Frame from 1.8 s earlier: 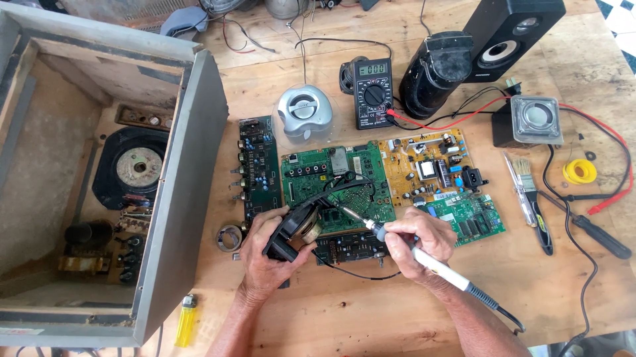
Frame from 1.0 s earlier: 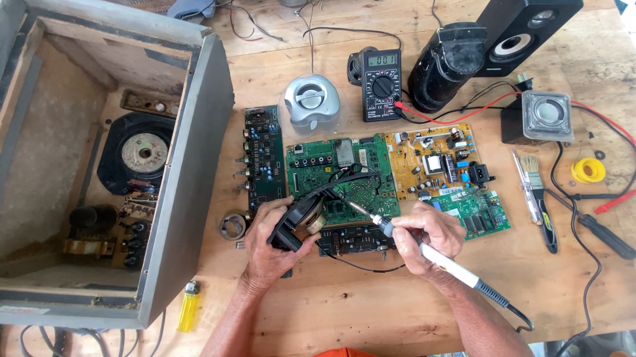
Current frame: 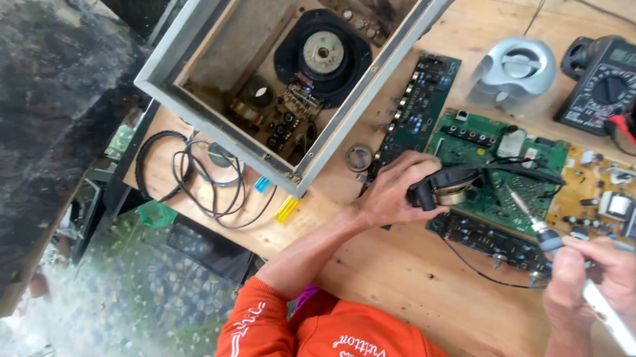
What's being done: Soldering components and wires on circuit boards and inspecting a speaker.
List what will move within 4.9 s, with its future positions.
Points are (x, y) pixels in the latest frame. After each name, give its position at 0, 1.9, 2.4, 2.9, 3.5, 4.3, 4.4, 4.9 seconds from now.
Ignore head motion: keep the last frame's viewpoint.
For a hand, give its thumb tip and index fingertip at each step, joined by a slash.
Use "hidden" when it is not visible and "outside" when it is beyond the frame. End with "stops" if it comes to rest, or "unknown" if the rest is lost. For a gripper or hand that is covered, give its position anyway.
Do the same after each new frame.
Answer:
white soldering iron: (588, 291) (540, 237) hidden hidden (570, 285) (577, 294) (576, 294) (584, 292)
right hand: (567, 250)/(564, 236) (414, 166)/(418, 167) unknown

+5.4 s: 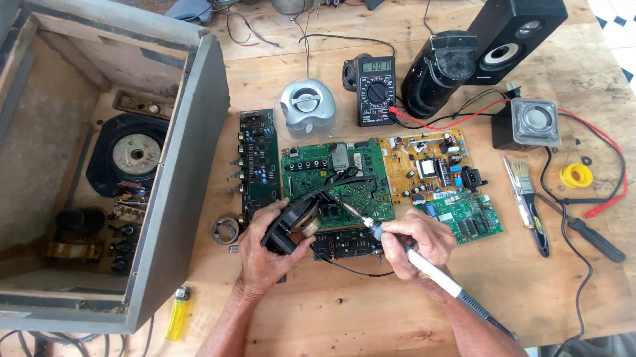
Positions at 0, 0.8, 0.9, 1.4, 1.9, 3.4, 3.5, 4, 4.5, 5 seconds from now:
right hand: (386, 230)/(385, 228) (386, 228)/(385, 226) (390, 227)/(387, 226) (391, 227)/(388, 224) (388, 228)/(387, 224) (388, 230)/(388, 225) (388, 230)/(387, 226) (390, 228)/(389, 225) (391, 223)/(390, 222) (395, 220)/(393, 222)

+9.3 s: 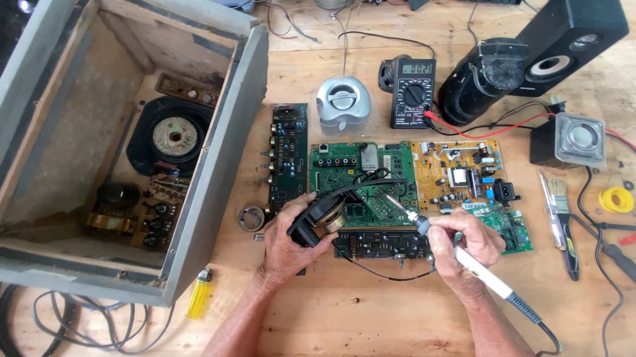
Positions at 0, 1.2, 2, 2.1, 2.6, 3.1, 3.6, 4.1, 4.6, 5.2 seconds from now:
white soldering iron: (461, 255) (459, 253) (458, 254) (457, 253) (455, 256) (470, 252) (472, 242) (464, 252) (464, 254) (460, 259)
left hand: (337, 233)/(307, 206) (335, 234)/(306, 204) (336, 239)/(305, 206) (337, 242)/(305, 206) (333, 269)/(290, 210) outside outside outside outside (356, 252)/(343, 221)
right hand: (434, 222)/(432, 223) (436, 222)/(437, 218) (437, 223)/(436, 219) (436, 222)/(435, 220) (433, 225)/(435, 222) (444, 220)/(444, 213) (451, 218)/(448, 210) (441, 220)/(440, 215) (441, 224)/(441, 219) (437, 223)/(433, 225)

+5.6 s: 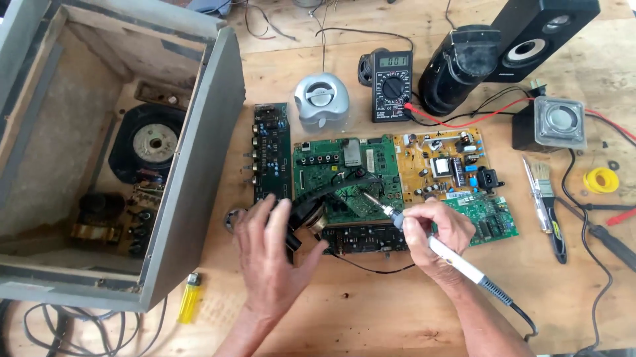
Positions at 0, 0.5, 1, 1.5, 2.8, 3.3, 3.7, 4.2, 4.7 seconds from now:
white soldering iron: (436, 246) (447, 246) (444, 246) (439, 247) (434, 249) (441, 245) (445, 244) (448, 242) (450, 244)
left hand: (327, 239)/(286, 201) (321, 255)/(275, 199) (314, 235)/(291, 204) (314, 241)/(290, 204) (315, 241)/(291, 205) (312, 237)/(290, 205) stops
right hand: (412, 215)/(410, 215) (424, 213)/(419, 217) (419, 216)/(415, 218) (414, 217)/(410, 216) (409, 220)/(405, 218) (420, 214)/(414, 216) (421, 215)/(418, 215) (427, 214)/(422, 215) (428, 213)/(424, 216)

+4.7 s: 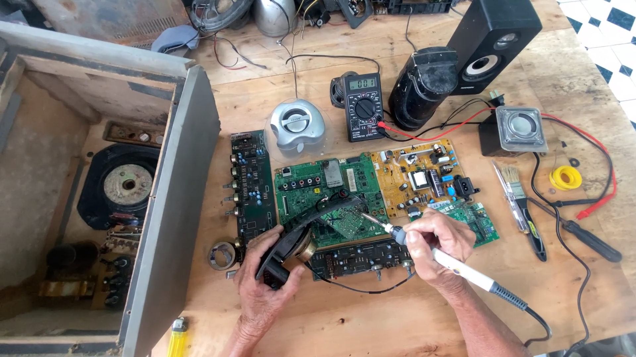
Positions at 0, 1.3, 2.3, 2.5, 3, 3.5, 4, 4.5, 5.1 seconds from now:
left hand: (301, 264)/(276, 234) (301, 262)/(276, 234) (299, 254)/(278, 224) (300, 254)/(278, 224) (306, 259)/(269, 223) (296, 261)/(268, 225) stops
right hand: (414, 229)/(411, 231) (409, 233)/(405, 235) (404, 232)/(400, 234) (403, 234)/(399, 233) (402, 234)/(398, 232) (407, 232)/(402, 231) stops

